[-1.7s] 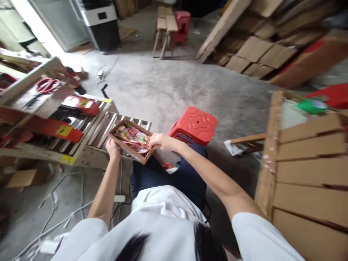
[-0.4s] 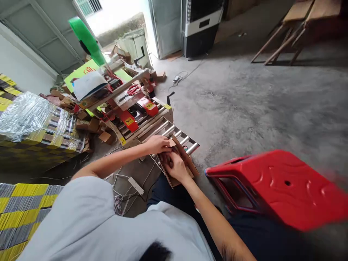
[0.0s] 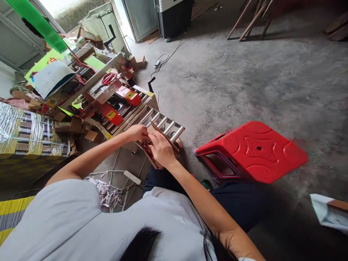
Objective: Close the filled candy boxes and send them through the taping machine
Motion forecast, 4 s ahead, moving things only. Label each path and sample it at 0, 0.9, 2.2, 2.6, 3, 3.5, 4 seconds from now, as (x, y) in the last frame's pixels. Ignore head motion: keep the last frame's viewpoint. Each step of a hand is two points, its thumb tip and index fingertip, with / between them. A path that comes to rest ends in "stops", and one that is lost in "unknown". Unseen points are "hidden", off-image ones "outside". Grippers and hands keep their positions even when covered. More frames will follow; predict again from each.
cardboard candy box: (158, 146) (159, 142) (149, 131) (126, 109) (118, 101) hidden hidden
left hand: (150, 138)/(147, 139) (154, 131)/(149, 136) (136, 122)/(136, 118) (148, 147)/(142, 142) (150, 147)/(144, 142) (178, 143)/(174, 126) (245, 231)/(252, 226)
right hand: (151, 145)/(149, 138) (150, 145)/(146, 144) (149, 152)/(150, 134) (132, 125)/(131, 112) (154, 130)/(153, 121) (227, 197)/(226, 190) unknown

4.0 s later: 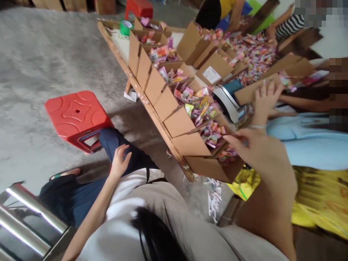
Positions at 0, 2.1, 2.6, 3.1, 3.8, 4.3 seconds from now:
cardboard candy box: (217, 162) (20, 235) outside (17, 247) (16, 253) outside
right hand: (227, 135)/(230, 140) (61, 220)/(69, 223) outside outside outside outside

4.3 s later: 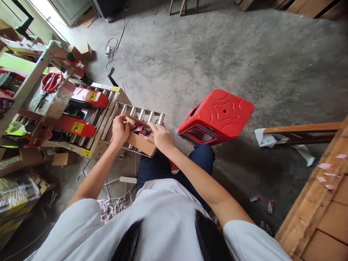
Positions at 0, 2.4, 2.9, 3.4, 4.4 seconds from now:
cardboard candy box: hidden outside (275, 246) (129, 129) (132, 130)
left hand: (126, 123)/(126, 116) outside (232, 169)/(234, 190) unknown
right hand: (151, 131)/(147, 121) outside outside (149, 139)/(146, 143) (132, 148)/(132, 131)

